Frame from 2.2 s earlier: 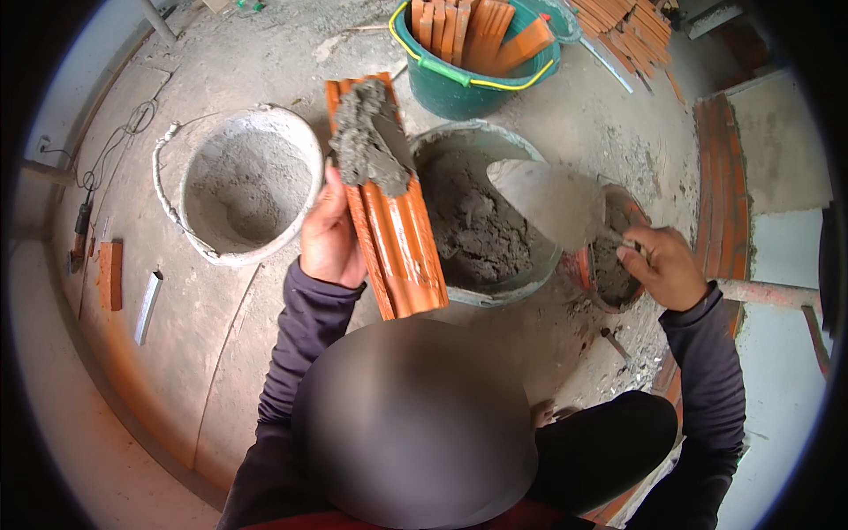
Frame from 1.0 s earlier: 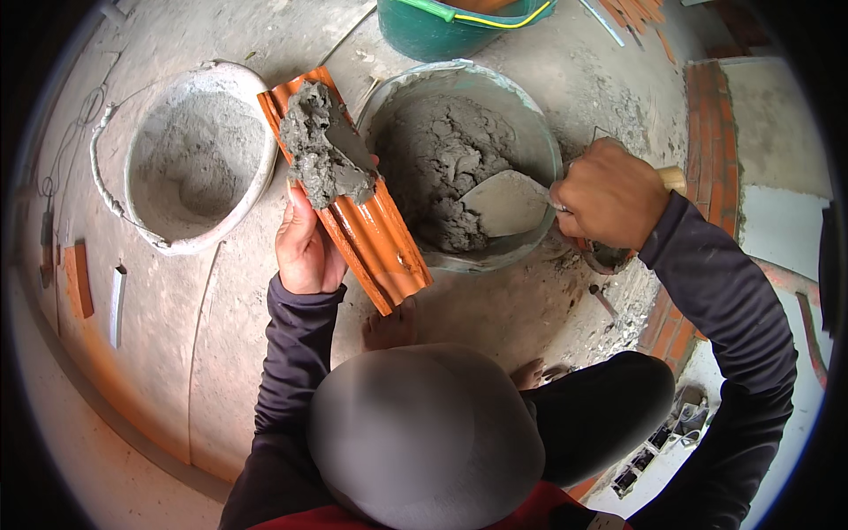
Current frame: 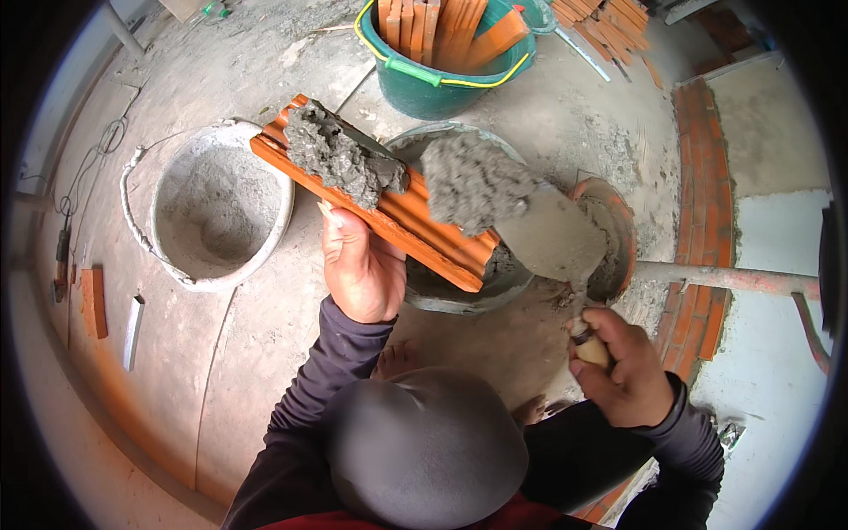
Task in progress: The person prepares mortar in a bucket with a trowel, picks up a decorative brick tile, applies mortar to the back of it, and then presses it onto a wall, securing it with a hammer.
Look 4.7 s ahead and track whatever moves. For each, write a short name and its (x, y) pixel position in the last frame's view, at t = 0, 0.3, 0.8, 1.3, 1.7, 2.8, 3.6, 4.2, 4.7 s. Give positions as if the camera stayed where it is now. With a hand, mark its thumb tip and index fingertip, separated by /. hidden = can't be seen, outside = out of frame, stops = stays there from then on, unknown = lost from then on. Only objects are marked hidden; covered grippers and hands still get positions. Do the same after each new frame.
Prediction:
orange ribbed brick tile: (375, 195) (397, 198) (402, 204) (401, 206) (433, 215) (438, 221) (448, 220) (457, 231) (462, 223)
steel trowel with wooden handle: (563, 252) (565, 270) (574, 281) (573, 301) (567, 287) (597, 241) (575, 192) (545, 241) (536, 179)
left hand: (336, 212)/(351, 172) (360, 212)/(372, 169) (351, 210)/(372, 166) (340, 206)/(376, 163) (355, 172)/(414, 145) (348, 162)/(436, 147) (381, 170)/(440, 156) (387, 172)/(451, 160) (410, 185)/(458, 170)
right hand: (576, 369)/(579, 325) (562, 379)/(575, 331) (554, 395)/(572, 348) (552, 401)/(571, 362) (578, 358)/(587, 332) (586, 275)/(585, 241) (573, 261)/(571, 227) (552, 291)/(546, 262) (594, 215)/(591, 238)

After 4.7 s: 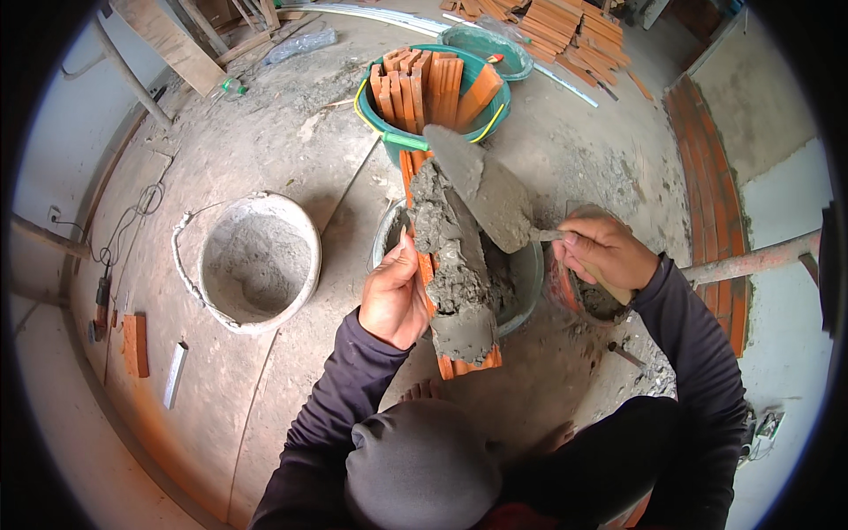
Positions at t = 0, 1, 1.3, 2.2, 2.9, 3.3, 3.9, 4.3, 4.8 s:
orange ribbed brick tile: (448, 262) (345, 292) (347, 289) (415, 241) (494, 254) (461, 234) (453, 240) (418, 234) (426, 241)
steel trowel with wooden handle: (510, 216) (529, 255) (523, 273) (545, 175) (545, 200) (595, 190) (627, 181) (593, 283) (610, 286)
left hand: (403, 237)/(440, 220) (305, 288)/(322, 262) (303, 284)/(325, 259) (359, 219)/(402, 203) (440, 224)/(487, 203) (415, 221)/(453, 194) (416, 220)/(443, 200) (390, 214)/(411, 198) (379, 217)/(408, 196)
right hand: (565, 237)/(569, 258) (561, 266)/(568, 264) (555, 277)/(559, 273) (569, 278)/(554, 246) (540, 272)/(560, 261) (596, 248)/(604, 243) (650, 258)/(647, 235) (664, 300)/(656, 274) (672, 309)/(660, 285)

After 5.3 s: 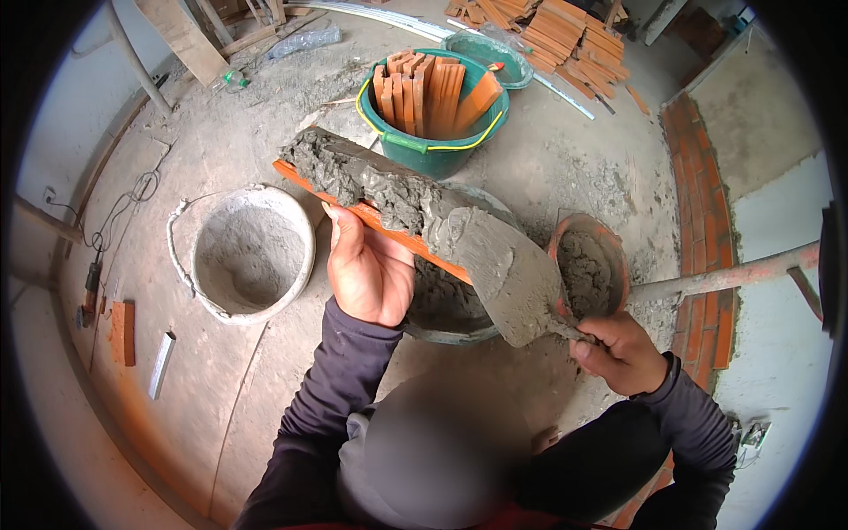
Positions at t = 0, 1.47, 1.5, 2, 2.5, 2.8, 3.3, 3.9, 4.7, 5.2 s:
orange ribbed brick tile: (387, 205) (339, 211) (345, 209) (545, 215) (695, 365) (695, 386) (682, 399) (690, 408) (700, 409) (704, 410)
steel trowel with wooden handle: (527, 294) (563, 259) (562, 262) (628, 354) (655, 365) (668, 370) (688, 377) hidden hidden hidden
left hand: (331, 206)/(355, 175) (301, 202)/(335, 155) (307, 203)/(336, 153) (558, 199)/(561, 159) (721, 355)/(707, 331) (713, 368)/(706, 367) (691, 381)/(691, 385) (695, 396)/(691, 401) (708, 397)/(704, 400) (712, 400)/(708, 401)
right hand: (575, 351)/(585, 354) (596, 303)/(592, 291) (592, 304)/(589, 294) (534, 394)/(534, 380) (667, 444)/(669, 438) (678, 461)/(681, 458) (695, 464)/(695, 459) (680, 471)/(681, 468) (690, 482)/(689, 476) (691, 483)/(688, 477)

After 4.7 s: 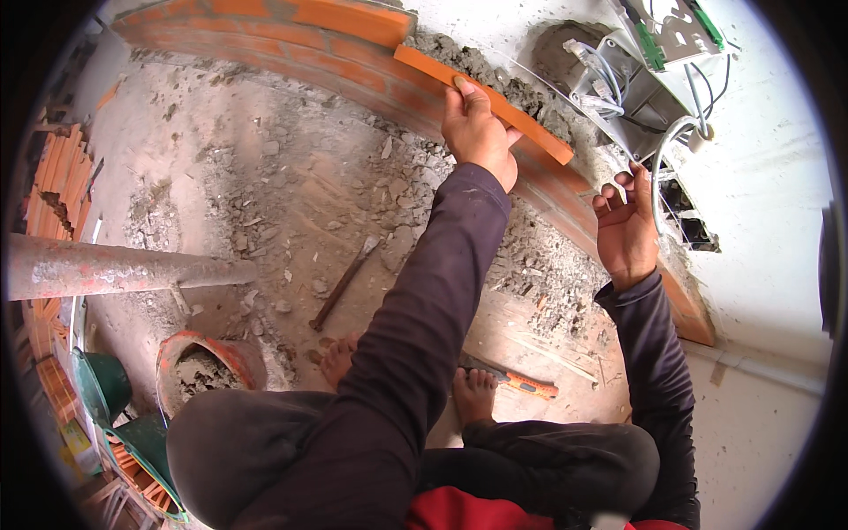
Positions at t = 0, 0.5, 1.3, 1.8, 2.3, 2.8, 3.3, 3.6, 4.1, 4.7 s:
orange ribbed brick tile: (488, 99) (496, 90) (502, 78) (503, 79) (505, 77) (499, 73) (500, 76) (500, 78) (523, 92) (505, 84)
claw hammer with orange and black grip: (496, 374) (496, 374) (496, 374) (496, 374) (496, 374) (496, 374) (496, 374) (496, 374) (461, 359) (544, 345)
left hand: (466, 80)/(475, 79) (478, 70)/(480, 68) (496, 76)/(461, 70) (498, 81)/(468, 67) (542, 104)/(468, 64) (560, 118)/(464, 60) (561, 119)/(463, 61) (556, 117)/(458, 57) (552, 107)/(457, 53) (540, 119)/(457, 53)
right hand: (646, 176)/(631, 165) (648, 177)/(632, 169) (642, 176)/(623, 166) (605, 171)/(595, 162) (584, 145)/(581, 143) (585, 141)/(580, 140) (587, 139)/(580, 138) (572, 158)/(568, 156) (453, 358)/(438, 344) (534, 336)/(537, 317)

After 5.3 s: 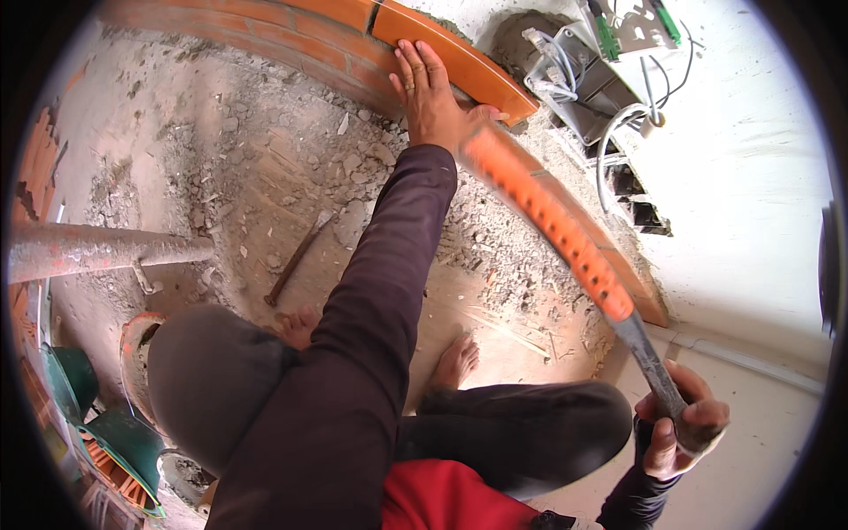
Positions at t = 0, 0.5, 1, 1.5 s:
claw hammer with orange and black grip: (599, 285) (588, 141) (565, 140) (563, 139)
right hand: (656, 416)/(690, 404) (634, 276)/(671, 274) (621, 256)/(655, 254) (616, 247)/(649, 247)

